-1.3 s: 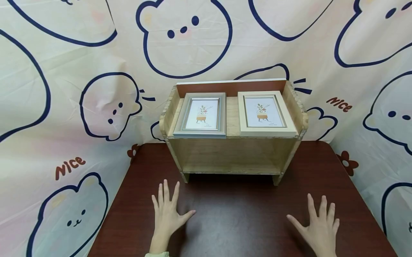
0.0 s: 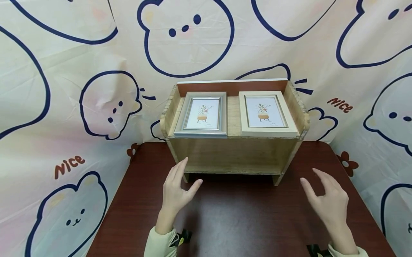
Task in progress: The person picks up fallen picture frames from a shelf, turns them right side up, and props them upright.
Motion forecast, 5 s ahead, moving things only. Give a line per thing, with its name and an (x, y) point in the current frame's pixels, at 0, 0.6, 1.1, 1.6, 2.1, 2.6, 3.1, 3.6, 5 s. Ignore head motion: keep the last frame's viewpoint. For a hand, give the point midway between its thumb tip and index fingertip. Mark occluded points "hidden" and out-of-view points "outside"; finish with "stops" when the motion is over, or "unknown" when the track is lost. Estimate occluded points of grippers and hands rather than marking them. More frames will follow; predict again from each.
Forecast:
left hand: (191, 169) (201, 147) (215, 128) (224, 113) (237, 107) (241, 116) (242, 119) (241, 119) (241, 112)
right hand: (302, 174) (301, 148) (296, 129) (287, 114) (275, 113) (276, 112) (278, 115) stops

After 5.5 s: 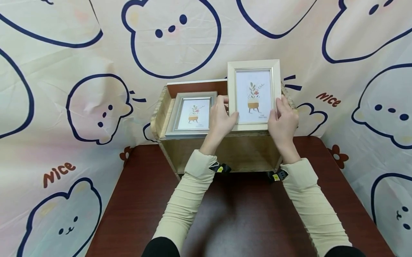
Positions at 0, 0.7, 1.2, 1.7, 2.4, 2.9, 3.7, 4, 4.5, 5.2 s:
right hand: (271, 103) (272, 96) (273, 95) (273, 95) (274, 92) (275, 92) (282, 55) (283, 54) (280, 52) (269, 46)

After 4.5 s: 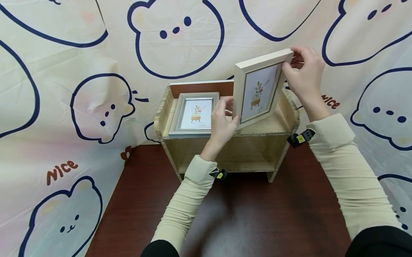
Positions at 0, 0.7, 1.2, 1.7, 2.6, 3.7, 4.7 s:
left hand: (233, 107) (234, 105) (241, 102) (248, 103) stops
right hand: (283, 55) (272, 49) (272, 48) (266, 46) (261, 58) (256, 56) (253, 56)

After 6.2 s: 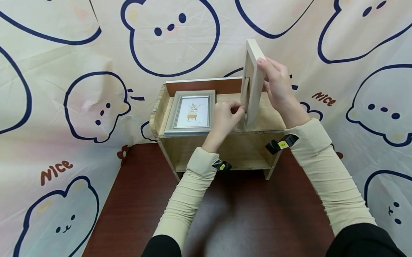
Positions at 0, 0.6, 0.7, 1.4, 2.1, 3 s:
cream wooden picture frame: (253, 85) (252, 85) (250, 85) (240, 87) stops
left hand: (238, 107) (237, 110) (234, 109) (221, 111) (220, 112) (228, 82)
right hand: (253, 56) (250, 57) (248, 56) (227, 60) (229, 54) (226, 41)

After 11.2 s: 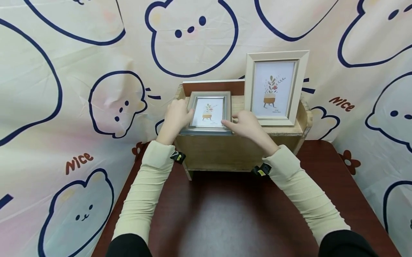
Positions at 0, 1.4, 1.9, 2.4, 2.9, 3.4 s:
silver-gray picture frame: (208, 112) (210, 109) (208, 101) (206, 95) stops
left hand: (185, 112) (184, 108) (180, 104) (177, 100) (178, 102) (178, 104)
right hand: (224, 125) (227, 124) (225, 115) (224, 111) (225, 110) (226, 105)

